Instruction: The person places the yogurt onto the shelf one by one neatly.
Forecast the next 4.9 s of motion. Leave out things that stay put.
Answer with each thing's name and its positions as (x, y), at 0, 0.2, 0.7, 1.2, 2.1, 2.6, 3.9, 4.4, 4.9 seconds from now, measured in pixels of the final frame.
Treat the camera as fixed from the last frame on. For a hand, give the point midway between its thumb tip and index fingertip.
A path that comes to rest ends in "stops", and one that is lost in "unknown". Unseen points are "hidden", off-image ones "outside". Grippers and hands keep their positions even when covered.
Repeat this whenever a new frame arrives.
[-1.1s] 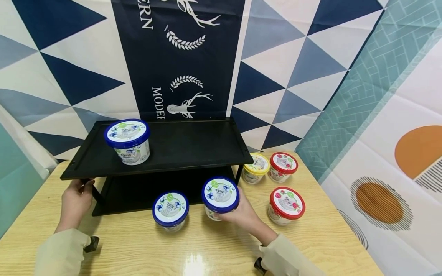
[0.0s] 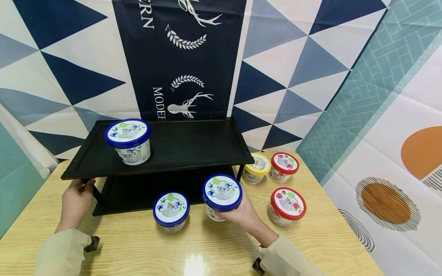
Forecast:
blue-lidded yogurt tub: (222, 197) (222, 196) (221, 195) (221, 193) (221, 187) (220, 184) (218, 180) (217, 177) (216, 175)
right hand: (231, 195) (231, 194) (229, 192) (229, 190) (230, 185) (229, 182) (227, 178) (226, 175) (225, 172)

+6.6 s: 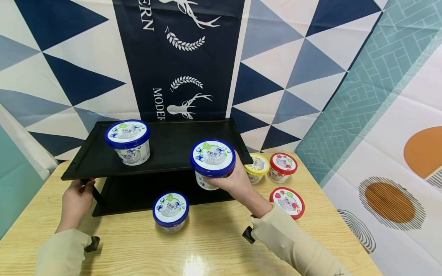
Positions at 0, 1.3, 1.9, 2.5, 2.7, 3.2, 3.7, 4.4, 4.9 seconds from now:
blue-lidded yogurt tub: (212, 163) hidden (213, 151) (209, 148) (208, 147) (208, 145) (207, 143) (206, 141) (203, 140)

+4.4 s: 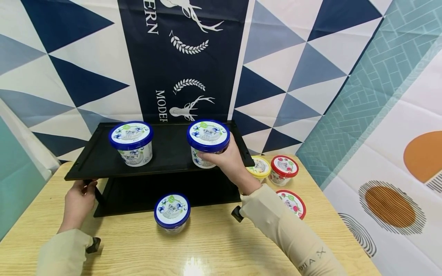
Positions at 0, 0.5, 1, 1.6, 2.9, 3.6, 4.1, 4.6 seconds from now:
blue-lidded yogurt tub: (208, 143) (205, 142) (201, 142) (194, 142) (187, 142) (183, 142) (179, 142) (177, 142)
right hand: (217, 139) (215, 138) (210, 137) (204, 137) (197, 137) (192, 136) (189, 137) (186, 136)

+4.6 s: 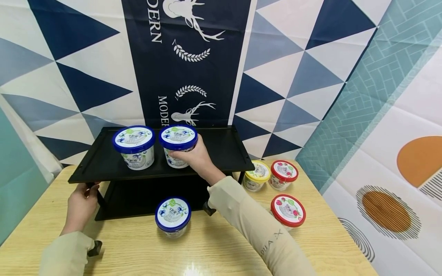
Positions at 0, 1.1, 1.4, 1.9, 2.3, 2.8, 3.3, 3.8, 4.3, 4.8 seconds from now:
right hand: (187, 140) (184, 140) (185, 140) (184, 141) (185, 141) (198, 142) (214, 144) (224, 153) (227, 162) (228, 174)

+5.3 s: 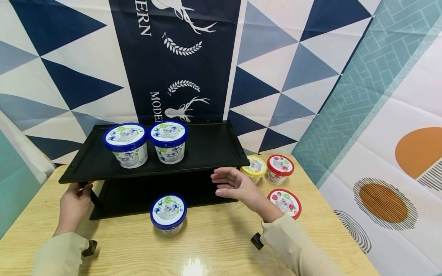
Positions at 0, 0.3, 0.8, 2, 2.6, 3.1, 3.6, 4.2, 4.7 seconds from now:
right hand: (223, 181) (221, 185) (216, 192) (203, 202) (194, 206) (190, 207) (188, 208) (185, 211) (181, 212)

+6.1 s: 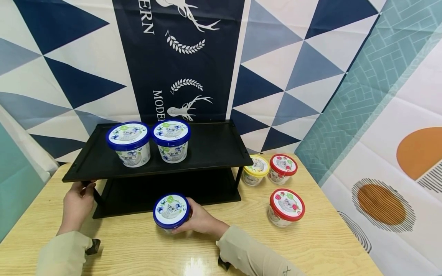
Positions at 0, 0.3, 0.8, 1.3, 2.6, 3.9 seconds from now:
blue-lidded yogurt tub: (172, 213) (172, 213) (172, 213) (176, 212) (192, 202) (204, 193)
right hand: (181, 213) (182, 212) (180, 213) (184, 210) (201, 201) (213, 192)

